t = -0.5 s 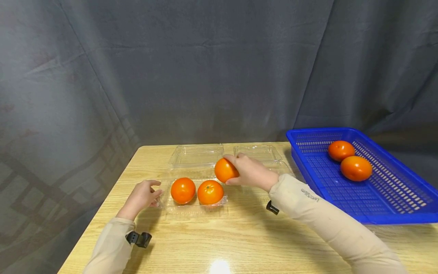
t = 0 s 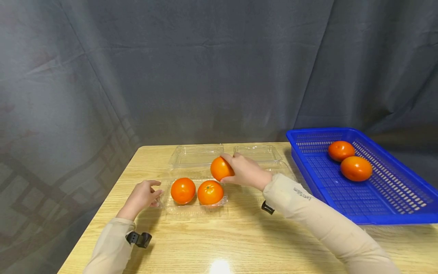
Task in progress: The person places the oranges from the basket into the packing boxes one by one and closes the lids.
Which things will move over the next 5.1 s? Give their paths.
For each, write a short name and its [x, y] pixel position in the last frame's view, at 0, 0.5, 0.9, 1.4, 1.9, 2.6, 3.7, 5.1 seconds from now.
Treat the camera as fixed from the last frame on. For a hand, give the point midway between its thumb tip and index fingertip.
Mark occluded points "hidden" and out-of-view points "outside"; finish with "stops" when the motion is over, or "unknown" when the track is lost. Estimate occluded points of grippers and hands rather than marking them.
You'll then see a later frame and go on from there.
orange: [222, 169] [218, 169] [215, 168] [212, 168] [208, 169] [199, 171] [194, 179] [194, 178]
left hand: [161, 190] [161, 190] [161, 190] [161, 190] [161, 190] [161, 190] [161, 190] [170, 163]
right hand: [222, 170] [218, 170] [215, 168] [212, 167] [207, 168] [200, 169] [194, 180] [217, 158]

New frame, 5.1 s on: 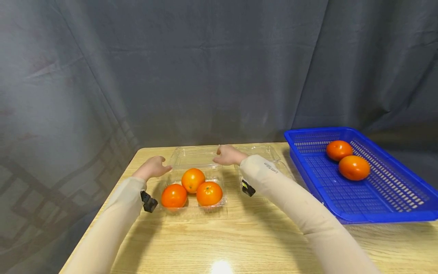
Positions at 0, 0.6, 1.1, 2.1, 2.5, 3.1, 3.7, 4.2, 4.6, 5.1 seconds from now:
clear plastic clamshell box: [195, 182] [195, 182] [195, 182] [195, 176] [194, 174] [194, 171] [193, 169] [192, 171] stops
left hand: [168, 165] [168, 163] [172, 163] [169, 157] [168, 155] [169, 153] [166, 147] [160, 140] [155, 134] [154, 138]
right hand: [216, 159] [218, 161] [218, 161] [222, 153] [222, 152] [223, 151] [223, 147] stops

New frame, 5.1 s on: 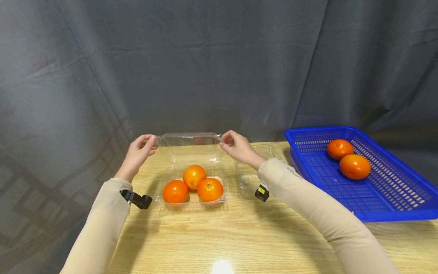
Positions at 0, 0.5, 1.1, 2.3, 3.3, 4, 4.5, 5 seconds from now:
clear plastic clamshell box: [192, 173] [192, 175] [193, 178] [193, 181] stops
left hand: [155, 138] [154, 148] [155, 158] unknown
right hand: [223, 143] [221, 148] [222, 159] [223, 173] [226, 182] [225, 192] [225, 198] unknown

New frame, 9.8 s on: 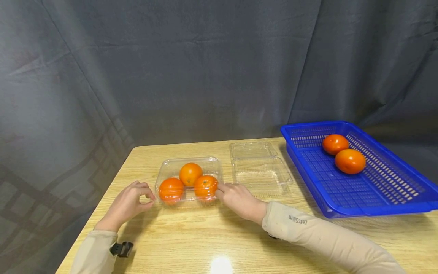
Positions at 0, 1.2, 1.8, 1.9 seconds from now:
left hand: [153, 204] [165, 195] [212, 184] [218, 185]
right hand: [223, 198] [228, 205] [253, 195] [257, 191]

